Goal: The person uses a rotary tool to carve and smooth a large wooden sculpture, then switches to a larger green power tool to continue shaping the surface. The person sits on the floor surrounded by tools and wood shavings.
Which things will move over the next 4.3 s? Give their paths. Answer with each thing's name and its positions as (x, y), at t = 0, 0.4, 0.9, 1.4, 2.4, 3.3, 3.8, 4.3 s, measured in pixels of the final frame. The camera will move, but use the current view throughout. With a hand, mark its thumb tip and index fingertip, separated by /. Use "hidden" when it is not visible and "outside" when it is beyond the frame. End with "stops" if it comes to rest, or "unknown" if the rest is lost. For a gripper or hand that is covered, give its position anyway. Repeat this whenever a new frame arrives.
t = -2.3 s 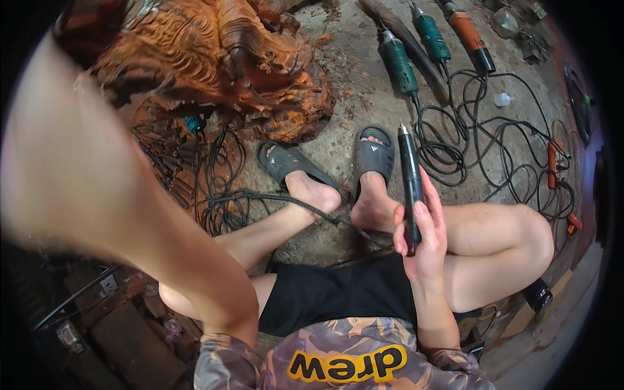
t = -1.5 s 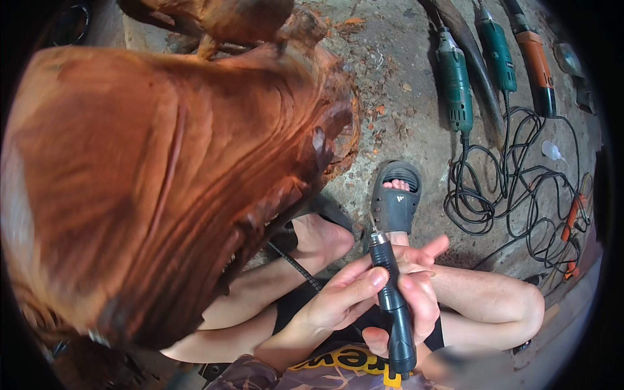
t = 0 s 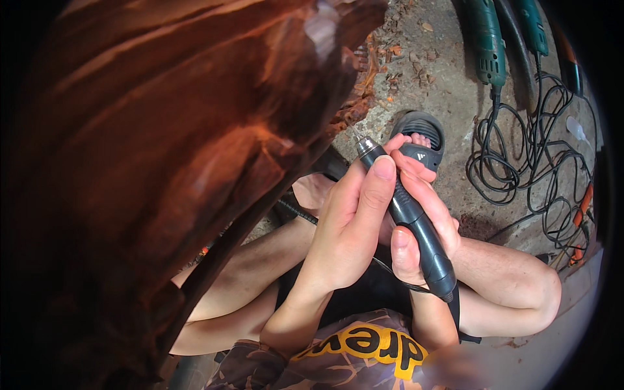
black handheld rotary carving tool: (408, 214) (422, 205) (431, 197) (431, 196) (354, 268) (358, 267) (356, 264) (446, 230)
left hand: (386, 164)/(412, 140) (391, 157)/(424, 148) (401, 156)/(427, 149) (402, 164)/(429, 148) (331, 177)/(396, 200) (331, 174)/(401, 199) (333, 173)/(402, 195) (392, 180)/(424, 151)
right hand: (384, 236)/(401, 169) (405, 226)/(411, 159) (418, 221)/(417, 151) (424, 221)/(420, 153) (327, 245)/(363, 188) (337, 239)/(362, 186) (333, 238)/(362, 185) (423, 257)/(418, 168)

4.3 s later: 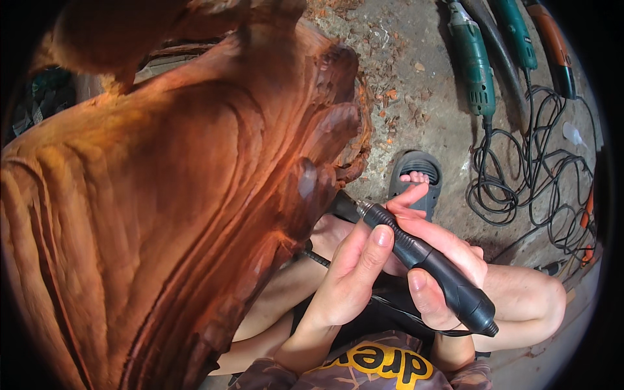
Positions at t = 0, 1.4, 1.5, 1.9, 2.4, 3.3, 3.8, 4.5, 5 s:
black handheld rotary carving tool: (429, 264) (448, 210) (446, 209) (446, 206) (442, 212) (439, 213) (438, 214) (418, 259) (423, 251)
left hand: (383, 227)/(415, 194) (399, 201)/(418, 173) (395, 201)/(417, 168) (390, 202)/(417, 167) (394, 206)/(418, 172) (397, 206)/(416, 174) (397, 207)/(418, 173) (376, 219)/(414, 191) (382, 213)/(416, 181)
right hand: (405, 288)/(404, 215) (436, 210)/(407, 178) (433, 210)/(406, 177) (427, 207)/(405, 175) (430, 215)/(409, 181) (437, 220)/(407, 184) (432, 222)/(408, 184) (396, 276)/(398, 213) (397, 274)/(399, 205)

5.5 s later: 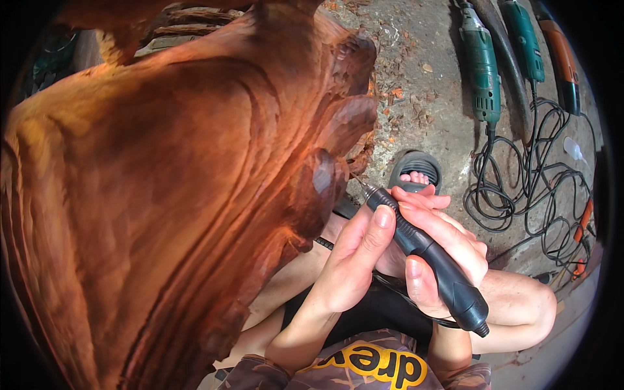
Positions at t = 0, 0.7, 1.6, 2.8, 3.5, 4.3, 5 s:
black handheld rotary carving tool: (428, 255) (436, 246) (446, 223) (403, 258) (417, 258) (457, 206) (466, 192)
left hand: (385, 210)/(422, 185) (409, 213)/(433, 198) (402, 198)/(435, 185) (365, 187)/(422, 199) (389, 217)/(435, 214) (413, 200)/(444, 185) (421, 192)/(443, 174)
right hand: (401, 274)/(407, 202) (421, 263)/(423, 207) (435, 249)/(415, 187) (371, 271)/(387, 213) (389, 283)/(402, 221) (460, 210)/(435, 168) (461, 171)/(434, 155)

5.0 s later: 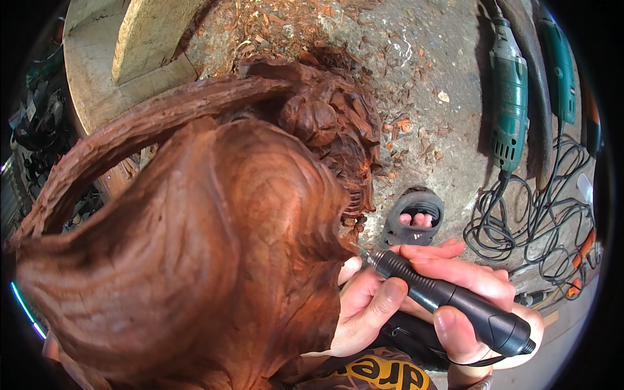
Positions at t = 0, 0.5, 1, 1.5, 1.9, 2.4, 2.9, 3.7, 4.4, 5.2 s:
black handheld rotary carving tool: (449, 299) (439, 303) (398, 336) (402, 324) (397, 315) (395, 318) (391, 320) (474, 331) (457, 366) (447, 362)
large reddish-brown wooden sculpture: (210, 229) (210, 229) (210, 229) (210, 229) (210, 229) (210, 229) (210, 229) (210, 229) (210, 229) (166, 362)
left hand: (405, 284)/(439, 245) (384, 289)/(424, 248) (355, 314)/(419, 286) (369, 305)/(415, 269) (377, 301)/(412, 272) (377, 303)/(406, 277) (374, 302)/(405, 280) (356, 301)/(364, 281) (310, 266)/(326, 249) unknown
right hand: (438, 315)/(428, 257) (420, 323)/(409, 269) (375, 355)/(384, 303) (382, 351)/(387, 296) (381, 333)/(386, 289) (377, 335)/(384, 292) (373, 336)/(381, 295) (473, 344)/(495, 291) (452, 374)/(486, 346) (446, 366)/(472, 347)

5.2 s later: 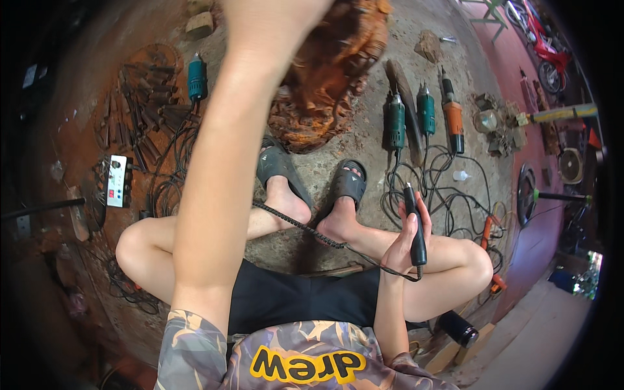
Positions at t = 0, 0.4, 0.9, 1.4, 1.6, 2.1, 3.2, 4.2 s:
black handheld rotary carving tool: (414, 226) (419, 229) (415, 221) (400, 243) (390, 250) (342, 257) (341, 190) (322, 205)
large reddish-brown wooden sculpture: (327, 68) (320, 69) (326, 70) (263, 92) stops
right hand: (414, 214)/(420, 199) (420, 218)/(420, 203) (416, 210)/(417, 196) (395, 239)/(403, 215) (381, 248)/(388, 221) (325, 255)/(340, 226) (326, 184)/(331, 161) (306, 197)/(321, 171)

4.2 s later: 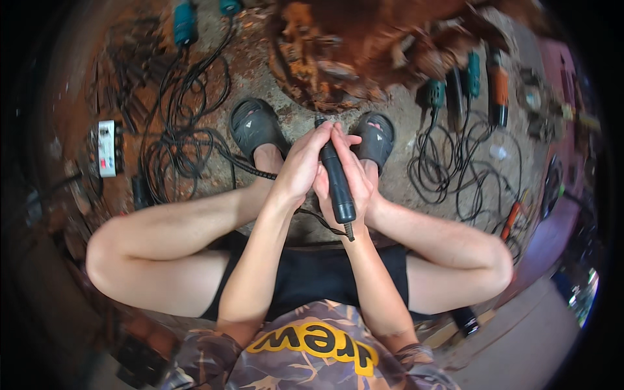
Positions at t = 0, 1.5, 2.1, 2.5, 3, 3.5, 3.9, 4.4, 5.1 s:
black handheld rotary carving tool: (335, 175) (312, 166) (314, 164) (325, 167) (322, 163) (317, 163) (307, 164) (300, 166) (307, 162)
left hand: (324, 125)/(348, 138) (311, 131)/(305, 146) (312, 128)/(309, 145) (316, 128)/(316, 149) (314, 123)/(318, 145) (313, 125)/(308, 145) (309, 127)/(301, 147) (309, 133)/(292, 149) (313, 131)/(291, 149)
right hand: (315, 165)/(337, 131) (312, 173)/(318, 146) (318, 172)/(319, 146) (330, 180)/(332, 147) (328, 175)/(327, 143) (324, 172)/(323, 145) (312, 175)/(309, 151) (299, 178)/(293, 158) (302, 167)/(306, 145)

